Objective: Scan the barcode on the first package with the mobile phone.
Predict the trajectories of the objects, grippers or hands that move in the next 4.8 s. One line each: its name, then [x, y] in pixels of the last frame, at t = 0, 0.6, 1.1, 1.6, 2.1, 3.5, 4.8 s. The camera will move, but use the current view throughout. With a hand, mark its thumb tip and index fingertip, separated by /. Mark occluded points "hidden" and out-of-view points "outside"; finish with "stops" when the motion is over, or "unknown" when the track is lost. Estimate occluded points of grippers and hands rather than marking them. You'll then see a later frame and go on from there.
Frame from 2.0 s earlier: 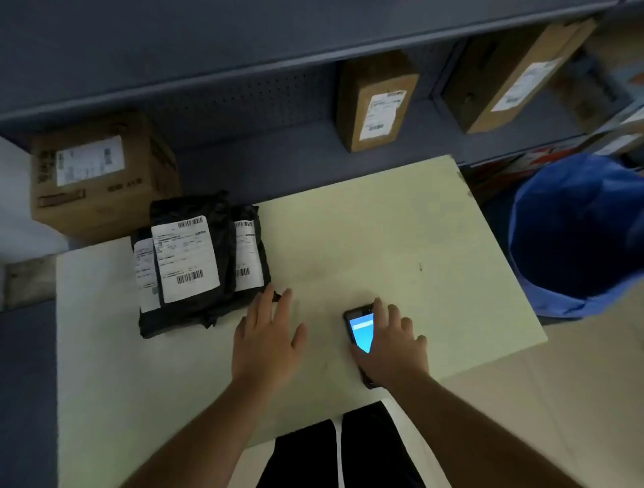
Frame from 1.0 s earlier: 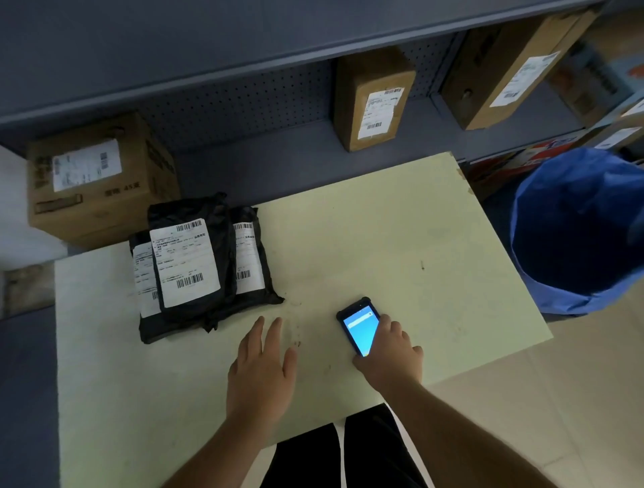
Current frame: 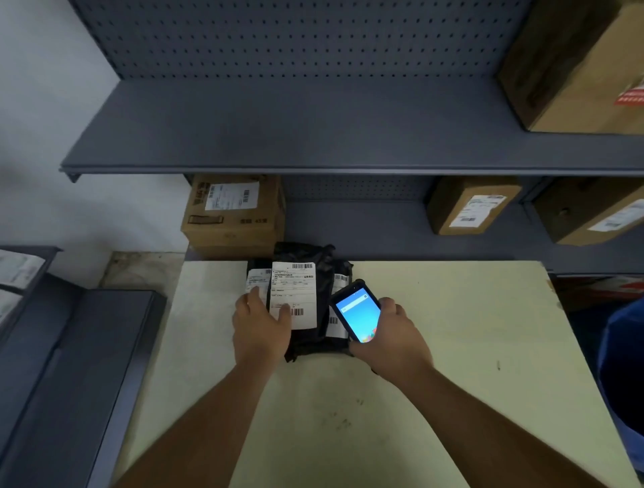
black mobile phone: [361, 315] [365, 297] [378, 297] [398, 294] [403, 301] [375, 340] [487, 328]
black plastic package with white label: [299, 294] [299, 292] [306, 291] [315, 290] [324, 292] [307, 260] [420, 299]
left hand: [286, 306]/[253, 289] [316, 291]/[268, 282] [325, 294]/[277, 286] [319, 285]/[281, 280] [321, 286]/[314, 286] [308, 261]/[290, 253] [418, 295]/[413, 297]
right hand: [355, 344]/[377, 310] [359, 328]/[382, 291] [369, 324]/[392, 286] [387, 320]/[412, 283] [397, 333]/[415, 294] [368, 371]/[389, 337] [475, 357]/[490, 331]

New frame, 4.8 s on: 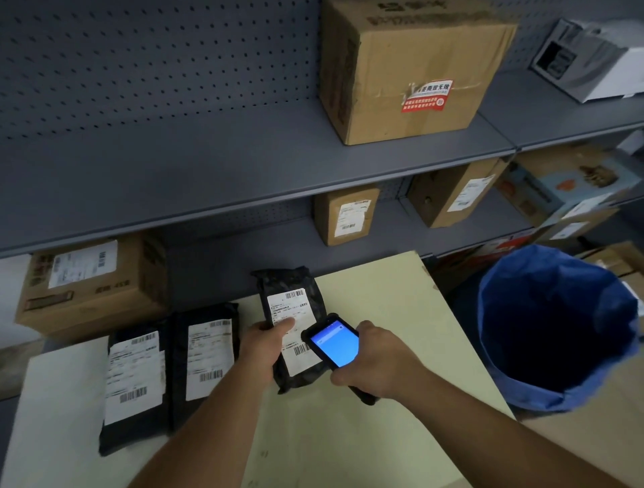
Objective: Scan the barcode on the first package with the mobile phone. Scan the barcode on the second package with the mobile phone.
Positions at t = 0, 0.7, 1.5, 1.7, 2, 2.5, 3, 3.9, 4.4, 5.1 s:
black mobile phone: [339, 347] [373, 333] [364, 334] [336, 338] [296, 354] [267, 369] [272, 365] [284, 369] [268, 393] [244, 405]
black plastic package with white label: [295, 327] [338, 320] [343, 318] stops
black plastic package with white label: [206, 362] [206, 362] [206, 362] [206, 362] [206, 362] [205, 358] [219, 351] [233, 355] [199, 336] [179, 342]
left hand: [293, 323]/[290, 326] [340, 313]/[334, 327] [330, 312]/[312, 320] [296, 319]/[277, 323] [232, 342]/[222, 338] [221, 358]/[173, 354] [239, 354]/[188, 345] [239, 350]/[227, 354] [204, 341]/[191, 329] [185, 347]/[170, 333]
right hand: [334, 380]/[350, 345] [367, 359]/[384, 333] [358, 360]/[374, 330] [335, 365]/[352, 342] [294, 384]/[312, 355] [261, 402]/[281, 366] [267, 396]/[285, 361] [278, 402]/[298, 366] [262, 430]/[284, 388] [236, 442]/[263, 399]

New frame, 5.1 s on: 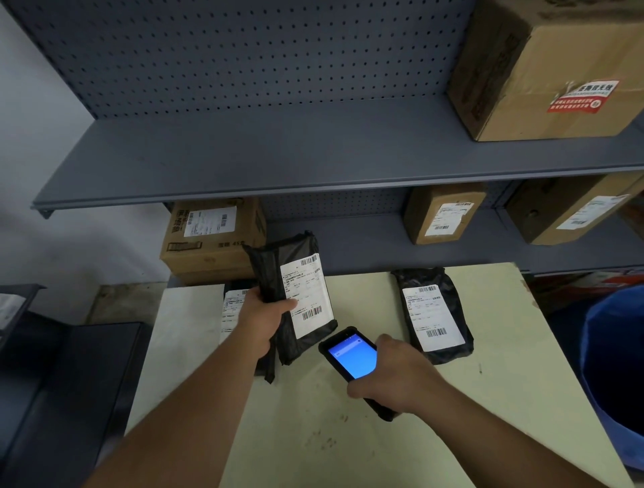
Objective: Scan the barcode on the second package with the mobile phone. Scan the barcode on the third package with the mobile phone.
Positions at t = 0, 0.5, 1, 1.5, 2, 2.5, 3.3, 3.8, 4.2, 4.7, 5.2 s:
black mobile phone: [357, 360] [367, 356] [398, 349] [428, 345] [445, 342] [451, 339] [382, 337] [319, 342] [298, 344] [302, 343] [313, 342]
black plastic package with white label: [296, 297] [303, 298] [335, 313] [365, 323] [382, 320] [395, 315] stops
black plastic package with white label: [238, 319] [238, 319] [238, 319] [238, 319] [238, 319] [238, 319] [238, 319] [238, 319] [247, 324] [249, 324] [259, 321]
left hand: [299, 303]/[284, 289] [307, 302]/[293, 291] [337, 312]/[326, 305] [368, 319]/[347, 314] [381, 314]/[371, 313] [389, 311]/[387, 309] [320, 303]/[307, 297] [245, 314]/[234, 308] [237, 321]/[211, 320] [262, 315]/[238, 325] [273, 319]/[240, 315]
right hand: [351, 389]/[373, 360] [360, 383]/[382, 356] [392, 377]/[411, 353] [423, 369]/[443, 351] [441, 365]/[460, 350] [448, 362]/[466, 345] [378, 363]/[396, 339] [315, 371]/[334, 343] [290, 372]/[312, 343] [295, 368]/[316, 343] [305, 369]/[325, 343]

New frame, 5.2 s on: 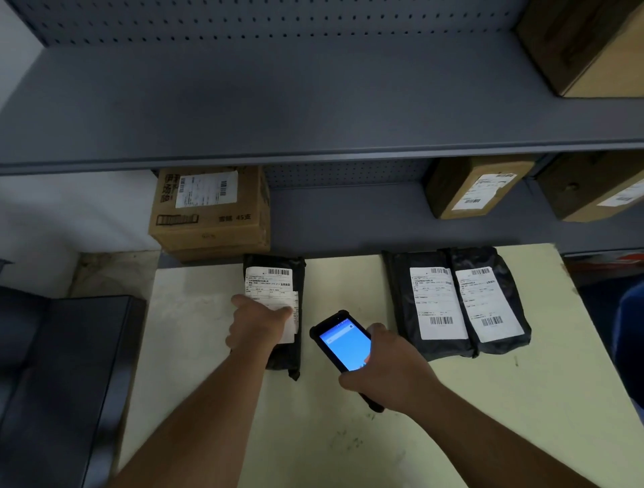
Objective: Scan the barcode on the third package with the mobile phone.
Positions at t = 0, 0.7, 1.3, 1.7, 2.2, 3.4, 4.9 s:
black mobile phone: [348, 346] [392, 352] [407, 377] [407, 389] [401, 393] [540, 376] [496, 369]
black plastic package with white label: [274, 311] [303, 315] [327, 292] [321, 291] [317, 292] [440, 291] [470, 294]
left hand: [290, 309]/[251, 305] [311, 307]/[297, 309] [329, 296]/[320, 286] [325, 299]/[310, 286] [323, 299]/[305, 285] [450, 290]/[440, 291] [426, 314]/[416, 313]
right hand: [342, 380]/[362, 346] [387, 386]/[407, 352] [405, 416]/[425, 380] [406, 430]/[428, 394] [399, 436]/[419, 392] [541, 412]/[559, 385] [497, 404]/[516, 374]

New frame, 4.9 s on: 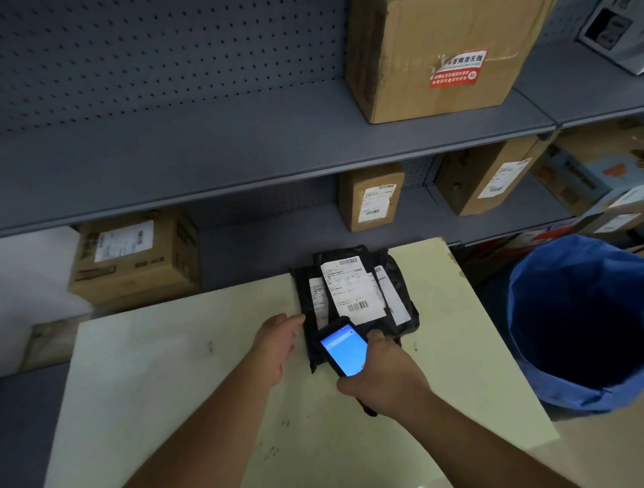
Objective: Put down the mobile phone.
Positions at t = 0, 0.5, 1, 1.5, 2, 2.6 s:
black mobile phone: [346, 352] [318, 397] [335, 430] [340, 428] stops
left hand: [304, 317]/[295, 319] [265, 378]/[249, 372] [259, 421]/[246, 408] [263, 424]/[251, 410] [264, 424]/[253, 410] [266, 426]/[257, 411]
right hand: [345, 382]/[364, 353] [307, 428]/[333, 391] [318, 457]/[351, 424] [324, 454]/[357, 423] [322, 447]/[358, 420] [321, 445]/[359, 418]

